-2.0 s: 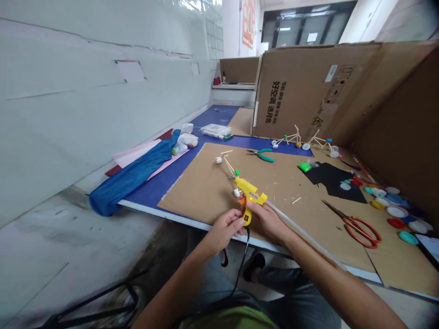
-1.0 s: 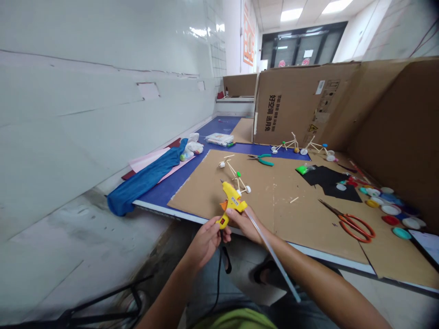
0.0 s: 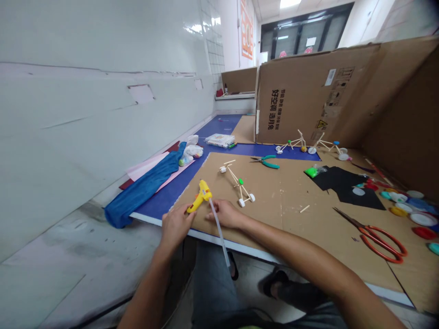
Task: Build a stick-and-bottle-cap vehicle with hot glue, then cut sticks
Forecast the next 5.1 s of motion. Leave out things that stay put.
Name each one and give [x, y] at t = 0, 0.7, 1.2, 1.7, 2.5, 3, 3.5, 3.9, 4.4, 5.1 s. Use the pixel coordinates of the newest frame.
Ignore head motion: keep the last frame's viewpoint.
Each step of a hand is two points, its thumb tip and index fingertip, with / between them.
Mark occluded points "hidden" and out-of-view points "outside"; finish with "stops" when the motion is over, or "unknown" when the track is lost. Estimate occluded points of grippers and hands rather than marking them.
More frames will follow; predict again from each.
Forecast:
stick tricycle with green seat and white cap wheels: [237, 181] [236, 181] [236, 180] [236, 181] [237, 178] [250, 175] [279, 161] [293, 153] [288, 157] [269, 179]
left hand: [193, 212]/[192, 206] [194, 197]/[189, 191] [217, 171]/[216, 170] [219, 170]/[218, 169] [220, 170]/[218, 169] [226, 173]/[223, 168] [241, 171]/[240, 167] [248, 159]/[249, 159] [258, 163]/[262, 160] [238, 175]/[239, 176]
right hand: [206, 218]/[208, 215] [238, 175]/[239, 177] [234, 176]/[237, 177] [234, 177]/[236, 178] [235, 175]/[235, 177] [251, 172]/[251, 174] [282, 160]/[283, 161] [295, 152]/[295, 154] [292, 156]/[292, 158] [273, 177]/[273, 181]

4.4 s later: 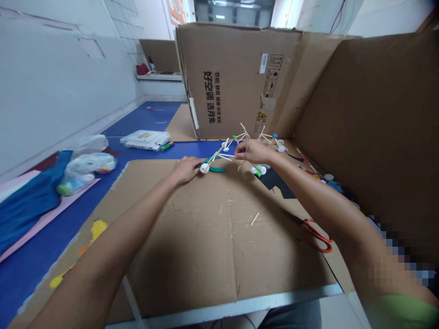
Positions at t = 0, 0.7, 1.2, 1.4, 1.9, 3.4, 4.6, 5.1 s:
stick tricycle with green seat and white cap wheels: [233, 159] [212, 196] [211, 210] [210, 212] [216, 218] [215, 214] stops
left hand: [201, 168]/[207, 162] [167, 201]/[171, 199] [208, 212]/[208, 214] [209, 210]/[207, 215] [210, 210]/[208, 211] [212, 207]/[212, 216] [210, 207]/[215, 215] [209, 206]/[214, 215]
right hand: [236, 158]/[237, 160] [216, 193]/[217, 198] [209, 208]/[212, 209] [209, 210]/[212, 213] [247, 221]/[247, 219] [231, 224]/[230, 221] stops

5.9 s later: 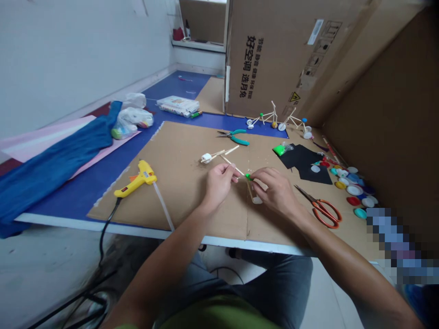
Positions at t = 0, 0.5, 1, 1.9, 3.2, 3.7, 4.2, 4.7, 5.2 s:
left hand: [235, 164]/[237, 172] [233, 164]/[234, 172] [230, 163]/[230, 170] [228, 164]/[228, 170] [229, 167]/[227, 172] stops
right hand: [253, 182]/[248, 182] [267, 198]/[258, 181] [253, 202]/[251, 185] [250, 206]/[251, 187] [246, 206]/[252, 190] [243, 209]/[251, 190] [243, 208]/[251, 188] [246, 207]/[251, 187] [247, 206]/[252, 187]

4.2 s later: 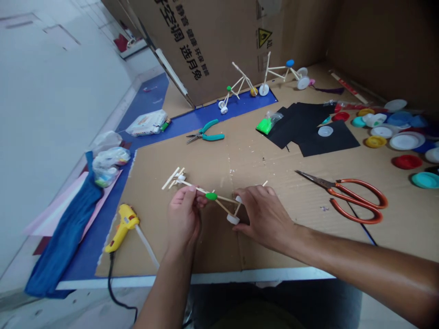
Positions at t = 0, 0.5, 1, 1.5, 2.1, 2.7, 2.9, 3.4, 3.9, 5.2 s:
left hand: [196, 187]/[197, 190] [197, 187]/[199, 191] [195, 188]/[200, 193] [214, 207]/[216, 214] [226, 199]/[221, 213] stops

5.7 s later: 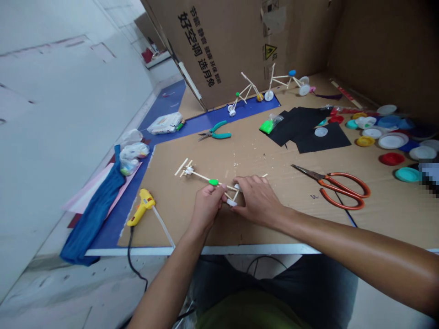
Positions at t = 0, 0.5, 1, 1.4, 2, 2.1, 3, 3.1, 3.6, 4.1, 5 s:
left hand: [226, 184]/[224, 198] [226, 185]/[224, 197] [226, 185]/[224, 197] [224, 187]/[221, 197] [227, 217]/[220, 203] [228, 216]/[221, 203] [225, 216]/[223, 207] stops
right hand: [234, 204]/[234, 184] [234, 204]/[234, 184] [233, 208]/[234, 184] [234, 207]/[234, 184] [239, 204]/[232, 188] [240, 204]/[232, 192] [241, 206]/[226, 201] [241, 206]/[225, 204] stops

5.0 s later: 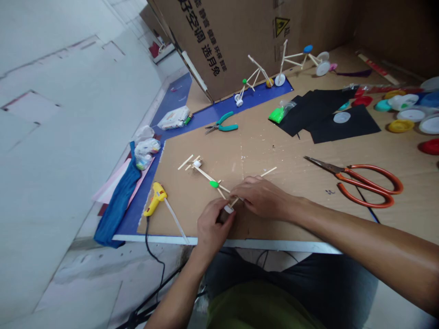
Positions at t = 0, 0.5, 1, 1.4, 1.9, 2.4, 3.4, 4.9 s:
stick tricycle with green seat and white cap wheels: [212, 182] [212, 181] [212, 181] [212, 181] [212, 181] [212, 178] [212, 177] [233, 91]
left hand: [231, 211]/[229, 202] [231, 211]/[230, 203] [231, 215]/[226, 202] [202, 190]/[206, 193] [204, 176]/[207, 180] [205, 172]/[207, 180] [204, 173]/[208, 178] [225, 131]/[227, 131]
right hand: [248, 199]/[231, 200] [247, 199]/[231, 197] [236, 198]/[233, 197] [240, 177]/[244, 182] [207, 170]/[215, 172] [204, 174]/[212, 174] [208, 173]/[213, 175] [234, 87]/[238, 91]

